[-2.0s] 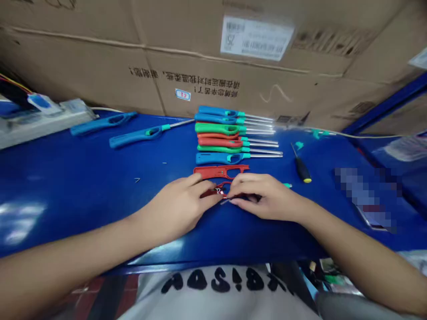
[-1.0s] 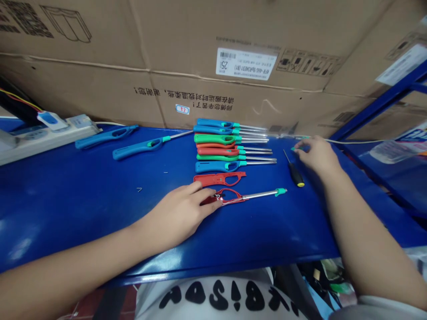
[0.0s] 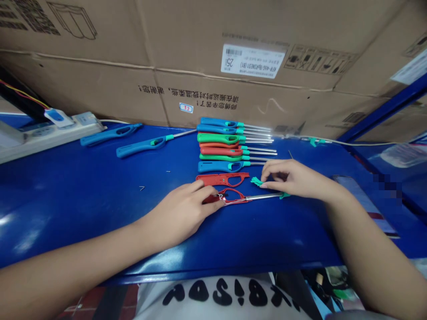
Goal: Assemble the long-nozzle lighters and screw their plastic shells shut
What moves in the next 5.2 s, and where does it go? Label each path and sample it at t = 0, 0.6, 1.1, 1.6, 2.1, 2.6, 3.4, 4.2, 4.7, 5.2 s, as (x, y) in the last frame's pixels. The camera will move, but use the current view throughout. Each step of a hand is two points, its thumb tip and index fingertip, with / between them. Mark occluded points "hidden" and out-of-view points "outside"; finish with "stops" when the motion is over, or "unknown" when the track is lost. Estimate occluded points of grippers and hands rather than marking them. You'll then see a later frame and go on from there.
red lighter body with metal nozzle: (228, 197) (226, 198) (226, 199) (224, 201) (221, 203) (220, 205) (223, 200) (226, 199) stops
teal plastic trigger: (257, 182) (231, 195) (231, 195) (230, 197) (226, 200) (224, 203) (227, 197) stops
spare metal nozzle with teal fittings: (316, 141) (316, 141) (316, 141) (316, 141) (316, 141) (316, 141) (316, 141) (304, 136) (297, 140) (304, 146)
left hand: (209, 208)/(226, 203) (212, 209)/(228, 204) (213, 206)/(227, 201) (212, 204)/(224, 192) (212, 207)/(223, 200) (211, 208)/(223, 202) (215, 206)/(222, 196) (212, 209)/(221, 205) (212, 207)/(219, 208) (213, 207)/(218, 209)
right hand: (261, 187)/(264, 186) (242, 195)/(239, 199) (239, 198)/(240, 202) (237, 199)/(238, 202) (235, 204)/(235, 204) (235, 207)/(234, 207) (236, 216)/(224, 196) (300, 138)/(300, 135) (294, 143)/(294, 139) (288, 138)/(288, 133)

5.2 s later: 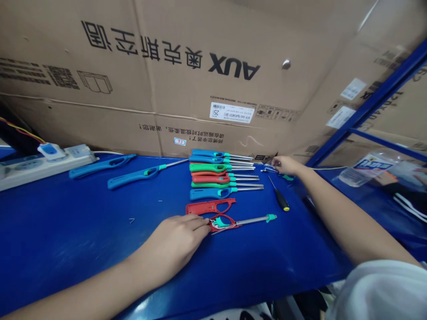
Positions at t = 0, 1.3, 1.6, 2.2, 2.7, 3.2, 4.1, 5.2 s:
left hand: (205, 235)/(210, 237) (211, 222)/(209, 228) (211, 224)/(210, 226) (212, 226)/(212, 228) (213, 226)/(212, 228) (211, 226)/(211, 228) (213, 228)/(213, 230) (215, 229)/(217, 229)
right hand: (267, 165)/(266, 161) (221, 223)/(222, 226) (218, 217)/(222, 218) (218, 221)/(214, 223) (217, 220)/(219, 220) (219, 225)/(217, 229) (218, 220)/(215, 223) (216, 222)/(217, 227)

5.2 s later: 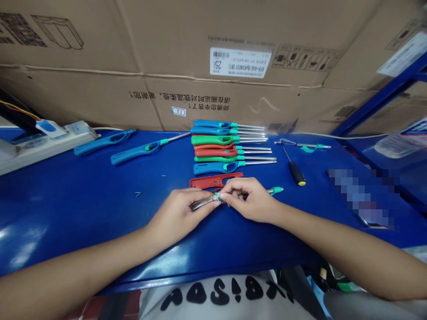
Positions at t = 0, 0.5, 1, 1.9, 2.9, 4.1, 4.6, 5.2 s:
left hand: (218, 203)/(221, 203) (214, 200)/(218, 199) (214, 201)/(221, 201) (215, 199)/(220, 201) (208, 206)/(211, 205) (203, 207)/(204, 205) stops
right hand: (220, 196)/(222, 202) (220, 190)/(225, 193) (220, 193)/(225, 196) (218, 191)/(225, 195) (224, 178)/(228, 187) (224, 182)/(223, 188) (215, 208)/(216, 200) (218, 209)/(214, 200)

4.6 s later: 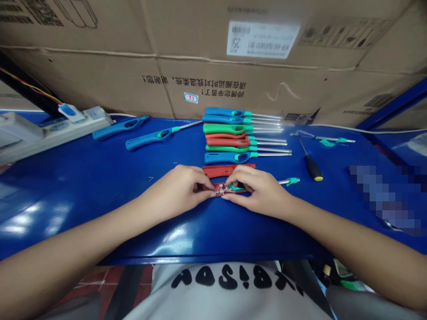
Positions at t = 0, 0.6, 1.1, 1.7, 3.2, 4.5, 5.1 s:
red plastic shell cover: (225, 171) (225, 171) (225, 171) (225, 171) (229, 168) (231, 170) (236, 164)
left hand: (216, 193)/(217, 194) (215, 193)/(217, 194) (221, 196)/(228, 195) (218, 197)/(233, 194) (218, 196)/(235, 191) stops
right hand: (226, 196)/(226, 189) (228, 198)/(225, 188) (239, 189)/(237, 190) (236, 190)/(236, 189) (247, 177)/(247, 176) (245, 185)/(241, 177) (253, 163)/(252, 164)

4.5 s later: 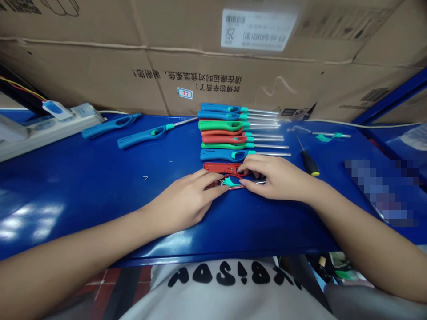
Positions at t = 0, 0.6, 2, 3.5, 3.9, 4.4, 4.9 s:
red plastic shell cover: (228, 168) (232, 161) (224, 173) (227, 168) (227, 168) (227, 168) (232, 169)
left hand: (214, 195)/(232, 187) (212, 194)/(230, 188) (216, 182)/(221, 167) (209, 188)/(214, 193) (208, 187)/(215, 190) (207, 188)/(214, 190) (210, 184)/(214, 182)
right hand: (242, 182)/(238, 175) (250, 160)/(248, 161) (236, 181)/(231, 166) (234, 211)/(214, 192) (237, 200)/(216, 187) (236, 207)/(216, 196) (245, 174)/(243, 170)

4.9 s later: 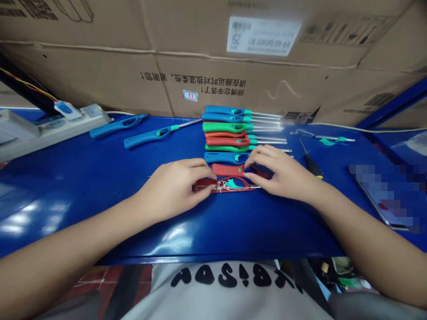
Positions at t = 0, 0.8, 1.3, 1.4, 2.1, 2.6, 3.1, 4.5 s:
red plastic shell cover: (236, 171) (233, 170) (236, 171) (237, 170) (240, 173) (229, 177) (228, 180) (226, 185)
left hand: (213, 185)/(218, 182) (218, 194)/(233, 191) (217, 194)/(233, 190) (217, 194)/(232, 190) (219, 197)/(229, 184) (222, 189)/(231, 168) (222, 191)/(225, 179) (213, 194)/(217, 184)
right hand: (248, 176)/(246, 172) (244, 186)/(243, 189) (253, 176)/(247, 175) (256, 176)/(251, 170) (253, 182)/(254, 180) (248, 181)/(248, 184) (240, 190)/(230, 170) (238, 195)/(232, 177)

